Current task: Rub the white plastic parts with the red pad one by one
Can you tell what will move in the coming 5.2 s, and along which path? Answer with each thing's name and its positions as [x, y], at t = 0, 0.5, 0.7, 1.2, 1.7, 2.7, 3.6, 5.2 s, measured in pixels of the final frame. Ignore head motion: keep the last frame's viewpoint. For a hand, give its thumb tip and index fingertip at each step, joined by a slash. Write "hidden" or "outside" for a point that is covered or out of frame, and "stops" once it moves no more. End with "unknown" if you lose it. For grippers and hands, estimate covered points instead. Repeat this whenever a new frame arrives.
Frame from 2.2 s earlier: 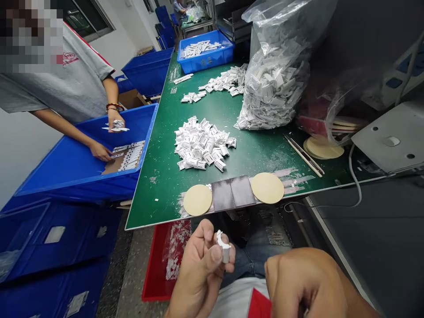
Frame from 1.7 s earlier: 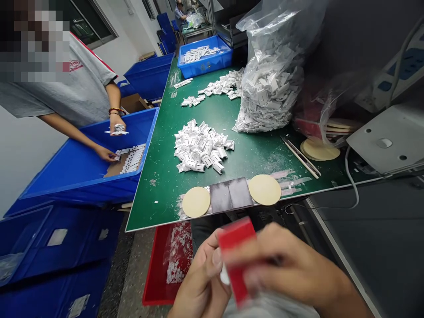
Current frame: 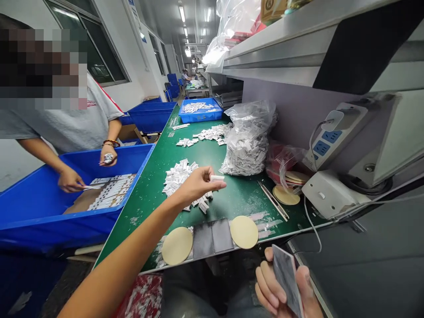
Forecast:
red sanding pad: [287, 281] [234, 279] [213, 292] [207, 276] [207, 240] [199, 284] [223, 240] outside
white plastic part: [217, 178] [190, 254] [195, 264] [190, 278] [186, 291] [191, 301] [196, 298] hidden
left hand: [227, 184]/[216, 183] [195, 254]/[185, 245] [198, 267]/[178, 249] [201, 294]/[167, 279] [190, 302]/[142, 311] [190, 284]/[198, 278] [197, 299]/[189, 295] unknown
right hand: [299, 256]/[268, 258] [232, 261]/[227, 249] [210, 297]/[203, 298] [203, 265]/[196, 253] [199, 247]/[198, 232] [214, 290]/[189, 275] [207, 258]/[205, 230] outside

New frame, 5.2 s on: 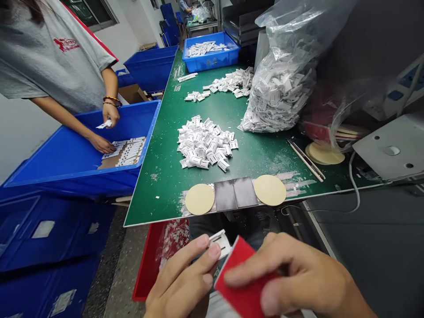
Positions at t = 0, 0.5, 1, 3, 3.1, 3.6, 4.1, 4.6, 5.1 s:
red sanding pad: [245, 281] [258, 192] [271, 211] [327, 221] [332, 220] [272, 227] [250, 235] [257, 216] [243, 190]
white plastic part: hidden hidden hidden hidden hidden [228, 212] [223, 229] [213, 227] [217, 234]
right hand: outside [243, 206]/[233, 194] [273, 210]/[256, 194] [354, 202]/[321, 187] [361, 199]/[324, 182] [267, 197]/[255, 198] [236, 213]/[231, 214] [262, 209]/[252, 206] [231, 207]/[229, 190]

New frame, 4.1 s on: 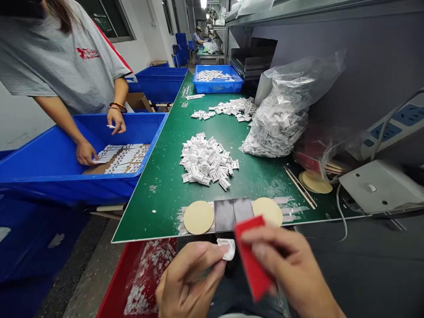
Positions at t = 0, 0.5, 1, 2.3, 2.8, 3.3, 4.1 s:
red sanding pad: [254, 257] [261, 237] [247, 210] [249, 291] [262, 227] [259, 263] [267, 251]
white plastic part: [227, 249] [216, 246] [222, 254] [228, 258] [226, 262] [238, 291] [224, 265]
left hand: [219, 257]/[201, 247] [215, 252]/[216, 257] [221, 269]/[205, 290] [228, 261]/[233, 256] [224, 259]/[222, 251] [237, 276]/[231, 275] [218, 271]/[217, 267]
right hand: [242, 234]/[235, 234] [266, 231]/[256, 227] [236, 226]/[233, 209] [257, 280]/[230, 270] [259, 244]/[247, 226] [242, 244]/[234, 226] [270, 234]/[264, 238]

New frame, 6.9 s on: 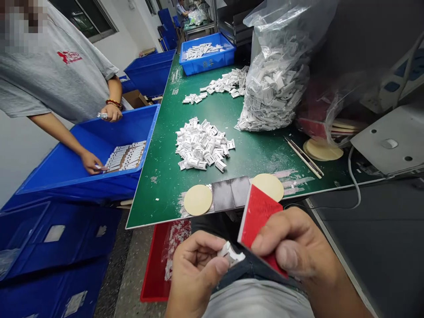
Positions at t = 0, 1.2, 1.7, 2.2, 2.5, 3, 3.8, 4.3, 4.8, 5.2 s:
red sanding pad: [264, 228] [268, 203] [334, 201] [324, 227] [324, 211] [273, 229] [212, 268] [233, 198] [237, 295] [243, 219]
white plastic part: [231, 255] [230, 240] outside hidden hidden hidden hidden hidden hidden hidden
white plastic part: hidden hidden hidden hidden [232, 149] [220, 223] [209, 230] [204, 242] [214, 249] [215, 247]
left hand: [229, 257]/[222, 250] [231, 234]/[230, 222] outside [244, 140]/[239, 134] [236, 148]/[233, 146] [218, 221]/[204, 213] [209, 237]/[175, 228] [206, 248]/[167, 233] [209, 235]/[214, 227] [213, 238]/[218, 231]
right hand: [265, 258]/[241, 259] [256, 223]/[234, 199] [337, 207]/[294, 198] [337, 213]/[309, 204] [343, 195]/[308, 182] [271, 206]/[258, 191] [223, 237]/[211, 234] [234, 200]/[225, 191] [244, 284]/[217, 308] [240, 237]/[222, 226]

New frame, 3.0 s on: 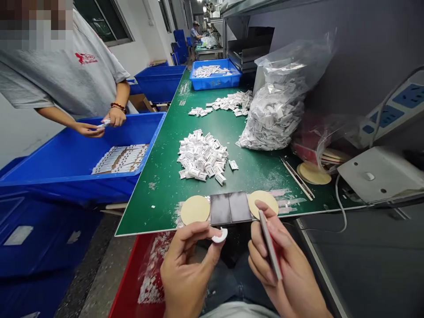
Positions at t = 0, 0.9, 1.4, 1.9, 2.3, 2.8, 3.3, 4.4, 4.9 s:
red sanding pad: [270, 246] [214, 280] [234, 212] [236, 310] [245, 234] [250, 240] [238, 259] [253, 225] [260, 244]
white plastic part: [219, 236] [209, 242] [202, 255] [213, 262] [214, 260] [219, 264] [219, 267] [216, 257] [216, 254]
left hand: [218, 234]/[206, 225] [207, 250]/[178, 238] [203, 261]/[167, 243] [209, 247]/[212, 240] [212, 250]/[217, 245] [218, 261]/[205, 244] [213, 263]/[193, 279] [216, 269]/[197, 286] [220, 270]/[203, 284]
right hand: [270, 223]/[258, 208] [226, 250]/[213, 246] [236, 215]/[227, 204] [243, 299]/outside [241, 251]/[226, 239] [241, 238]/[229, 228] [242, 232]/[236, 216] [249, 226]/[236, 209] unknown

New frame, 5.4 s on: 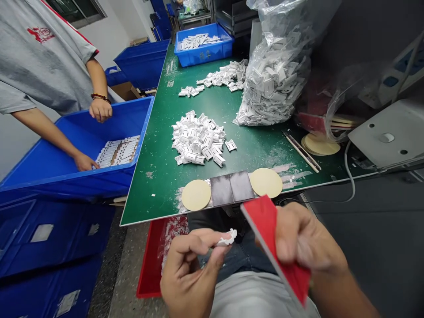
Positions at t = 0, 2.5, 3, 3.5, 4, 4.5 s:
red sanding pad: [277, 249] hidden hidden [272, 264] [281, 268] [239, 252]
white plastic part: [231, 146] [231, 146] [230, 165] [230, 194] [229, 240] [218, 237]
left hand: [220, 242]/[206, 254] outside [247, 143]/[246, 137] [256, 244]/[254, 224] [234, 251]/[200, 212] [223, 239]/[175, 232]

